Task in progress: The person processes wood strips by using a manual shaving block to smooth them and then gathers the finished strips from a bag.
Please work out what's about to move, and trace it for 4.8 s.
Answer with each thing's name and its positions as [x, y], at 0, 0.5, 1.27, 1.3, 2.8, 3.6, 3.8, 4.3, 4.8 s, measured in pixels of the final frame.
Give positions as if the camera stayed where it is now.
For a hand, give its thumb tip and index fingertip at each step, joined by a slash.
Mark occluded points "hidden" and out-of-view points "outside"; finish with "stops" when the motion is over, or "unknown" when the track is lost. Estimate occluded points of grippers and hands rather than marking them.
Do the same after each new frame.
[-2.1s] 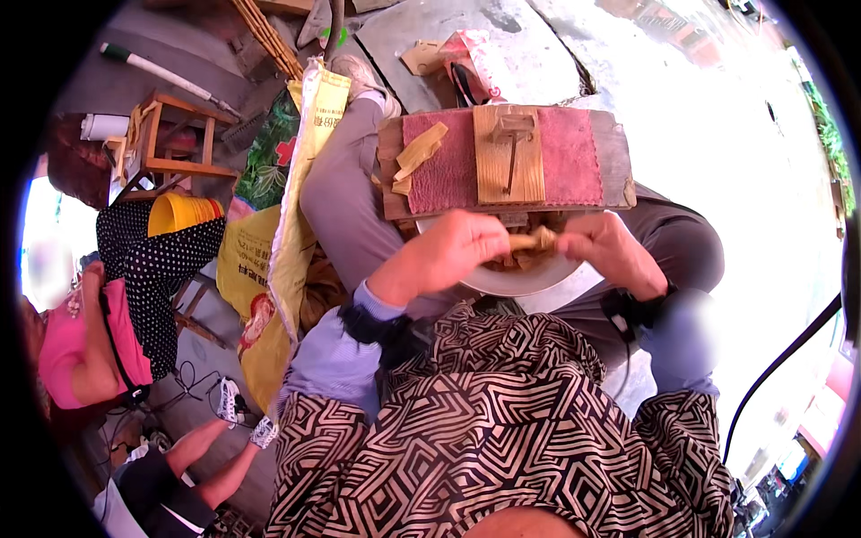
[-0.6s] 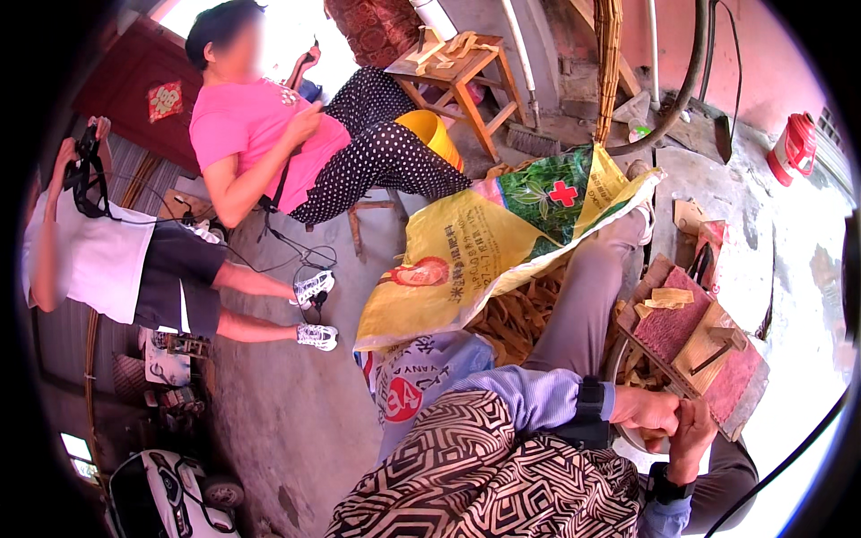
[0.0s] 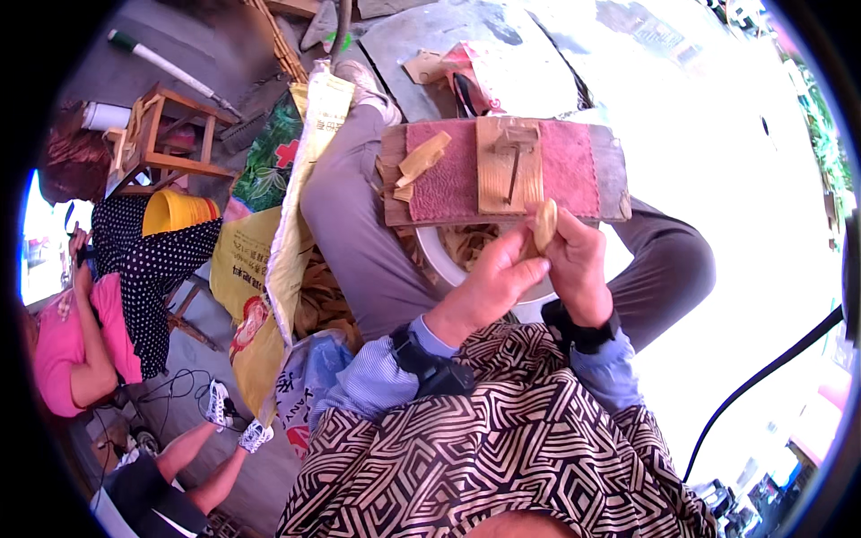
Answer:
tan fibrous strip: [545, 226] [529, 252] [522, 256] [522, 257] [512, 185] [573, 252] [547, 221] [517, 258] [520, 253]
left hand: [544, 256]/[556, 230] [511, 251]/[526, 231] [498, 255]/[505, 263] [497, 260]/[504, 267] [488, 186]/[483, 178] [541, 235]/[555, 238] [553, 251]/[559, 228] [509, 269]/[519, 237] [505, 249]/[512, 263]
right hand: [538, 223]/[532, 212] [520, 244]/[508, 256] [537, 239]/[536, 231] [536, 241]/[535, 232] [539, 187]/[541, 187] [545, 255]/[532, 259] [545, 223]/[541, 200] [517, 249]/[495, 257] [531, 239]/[531, 231]

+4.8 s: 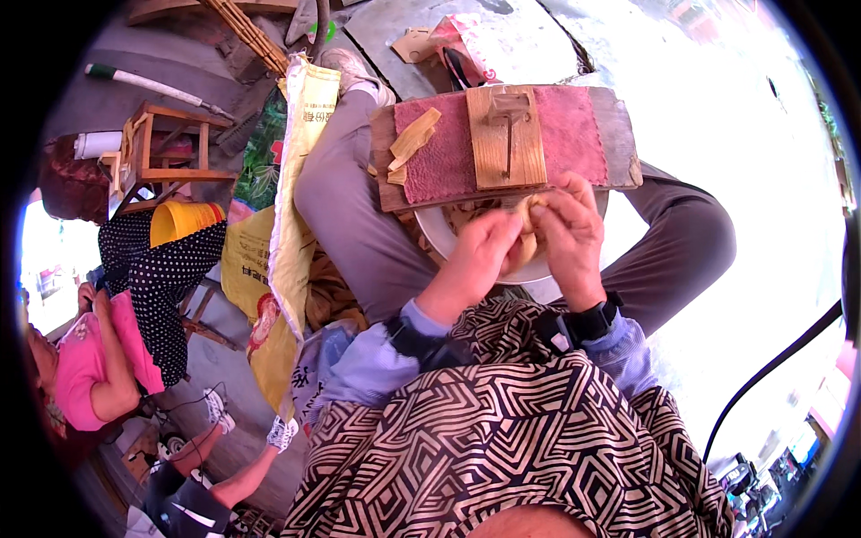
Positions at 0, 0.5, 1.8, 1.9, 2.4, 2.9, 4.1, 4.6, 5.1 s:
tan fibrous strip: [526, 226] [526, 225] [483, 180] [514, 200] [526, 281] [534, 188] [521, 209] [532, 211] [525, 223]
left hand: [509, 222]/[518, 238] [507, 238]/[506, 231] [473, 180]/[469, 180] [502, 195]/[505, 194] [519, 203]/[527, 217] [519, 209]/[532, 189] [489, 229]/[493, 217] [520, 239]/[522, 228] [509, 223]/[519, 235]
right hand: [536, 210]/[535, 201] [540, 223]/[537, 218] [543, 189]/[539, 172] [526, 194]/[526, 182] [515, 279]/[503, 285] [532, 184]/[533, 177] [553, 205]/[546, 179] [546, 212]/[536, 190] [542, 231]/[522, 205]

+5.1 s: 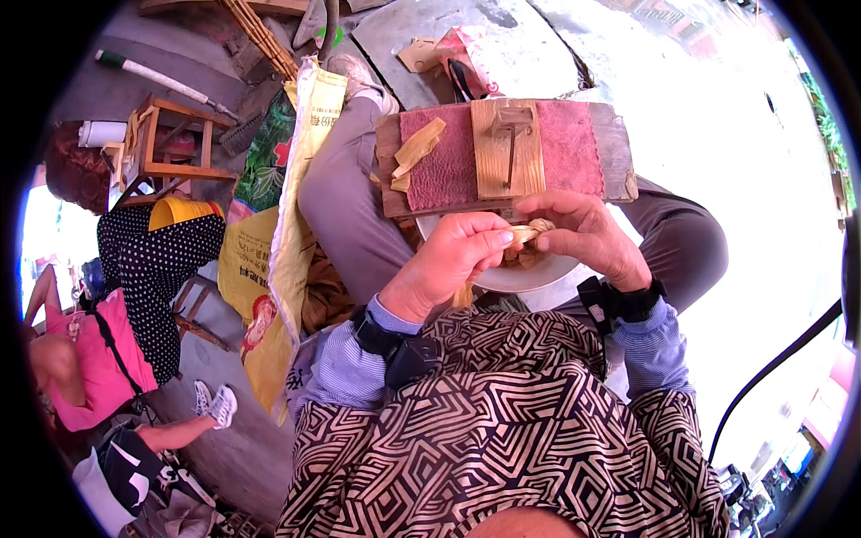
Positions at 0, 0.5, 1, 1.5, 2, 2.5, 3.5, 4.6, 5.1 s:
tan fibrous strip: [525, 233] [515, 176] [484, 173] [512, 216] [546, 210] [536, 219] [508, 232] [525, 237] [526, 240]
left hand: [509, 232]/[519, 244] [490, 174]/[496, 177] [472, 173]/[470, 175] [513, 199]/[515, 210] [519, 207]/[538, 211] [513, 232]/[520, 213] [508, 235]/[518, 233] [519, 269]/[525, 249] [493, 258]/[495, 240]
right hand: [541, 240]/[523, 215] [546, 177]/[541, 171] [548, 185]/[545, 176] [520, 197]/[530, 203] [523, 202]/[502, 196] [524, 215]/[519, 219] [530, 241]/[527, 233] [533, 233]/[538, 232] [562, 256]/[551, 250]

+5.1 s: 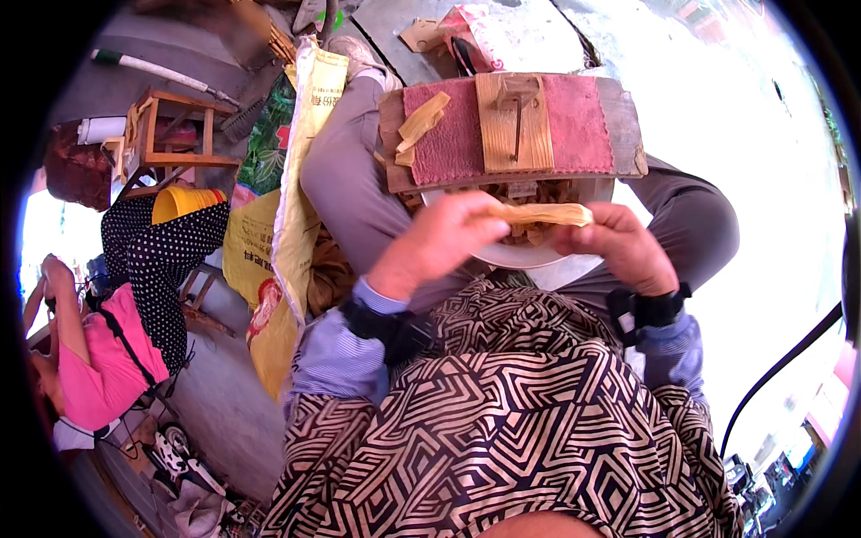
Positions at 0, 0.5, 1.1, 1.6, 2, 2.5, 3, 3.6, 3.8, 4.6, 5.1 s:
tan fibrous strip: [535, 214] [539, 202] [543, 186] [542, 212] [549, 184] [540, 206] [525, 160] [504, 170] [516, 243] [505, 224] [535, 217]
left hand: [501, 232]/[504, 215] [547, 198]/[541, 203] [546, 221]/[559, 200] [533, 223]/[537, 183] [542, 199]/[545, 214] [513, 223]/[517, 209] [500, 164]/[505, 167] [488, 161]/[485, 162] [525, 177]/[527, 187] [522, 218]/[531, 221] [516, 227]/[517, 213]
right hand: [573, 230]/[561, 225] [545, 192]/[552, 199] [544, 187]/[539, 166] [544, 204]/[518, 197] [561, 195]/[562, 184] [573, 197]/[564, 179] [569, 170]/[560, 155] [543, 176]/[542, 148] [537, 166]/[548, 170] [533, 216]/[516, 180] [528, 215]/[521, 229]

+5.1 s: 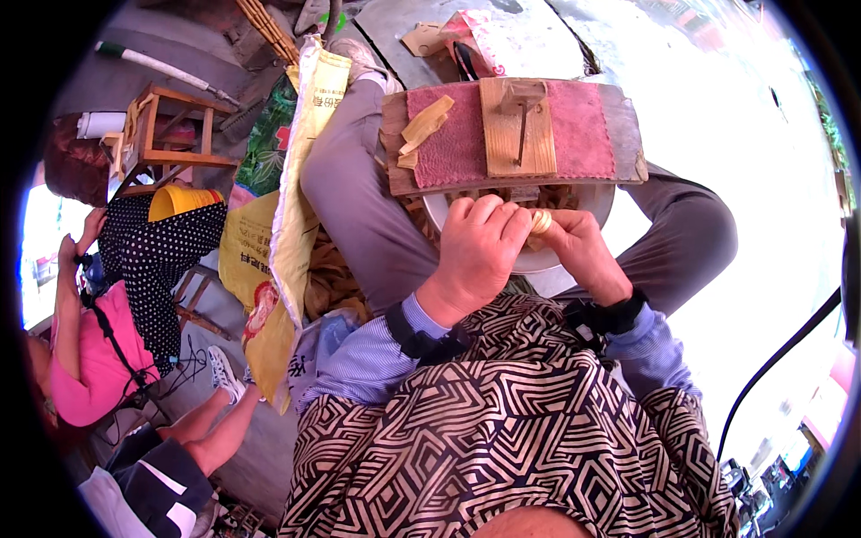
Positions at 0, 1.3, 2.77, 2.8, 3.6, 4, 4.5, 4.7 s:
tan fibrous strip: [538, 222] [537, 232] [536, 154] [536, 154] [484, 178] [490, 176] [475, 125] [477, 147]
left hand: [519, 232]/[521, 218] [533, 247]/[533, 259] [510, 153]/[500, 158] [511, 154]/[500, 158] [465, 159]/[477, 147] [467, 149]/[474, 151] [474, 128]/[467, 114] [456, 128]/[450, 123]
right hand: [531, 220]/[524, 234] [554, 209]/[552, 209] [578, 140]/[576, 148] [575, 140]/[574, 147] [523, 225]/[517, 205] [548, 203]/[541, 203] [496, 245]/[489, 233] [483, 234]/[483, 223]

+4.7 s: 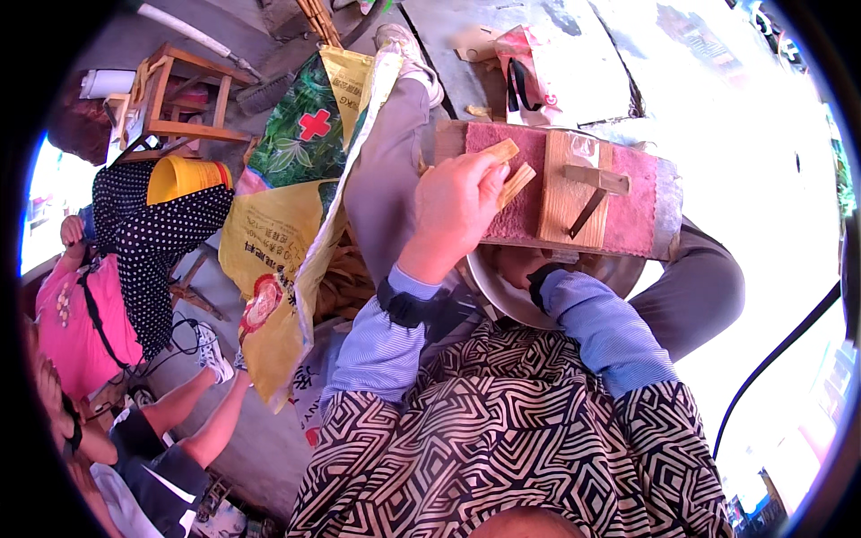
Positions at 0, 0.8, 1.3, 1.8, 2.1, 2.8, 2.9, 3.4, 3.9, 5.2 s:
tan fibrous strip: [513, 186] [478, 181] stops
long tan fibrous strip: hidden [606, 320] [540, 267] [485, 297] [483, 298] [425, 280] [419, 278] [438, 289] [425, 289] [428, 295]
left hand: [500, 170]/[493, 160] [557, 325]/[568, 308] [540, 286]/[554, 266] [348, 230]/[377, 208] [314, 242]/[327, 240] [587, 325]/[589, 305] [595, 306]/[593, 289] [588, 262]/[600, 240] [559, 260]/[573, 238] [564, 261]/[563, 258]
right hand: [490, 250]/[490, 238] [598, 332]/[612, 316] [546, 294]/[551, 254] [584, 362]/[579, 341] [615, 346]/[611, 332] [604, 287]/[598, 299] [593, 275]/[589, 288] [585, 233]/[587, 208] [569, 248]/[547, 251] [560, 285]/[549, 267]

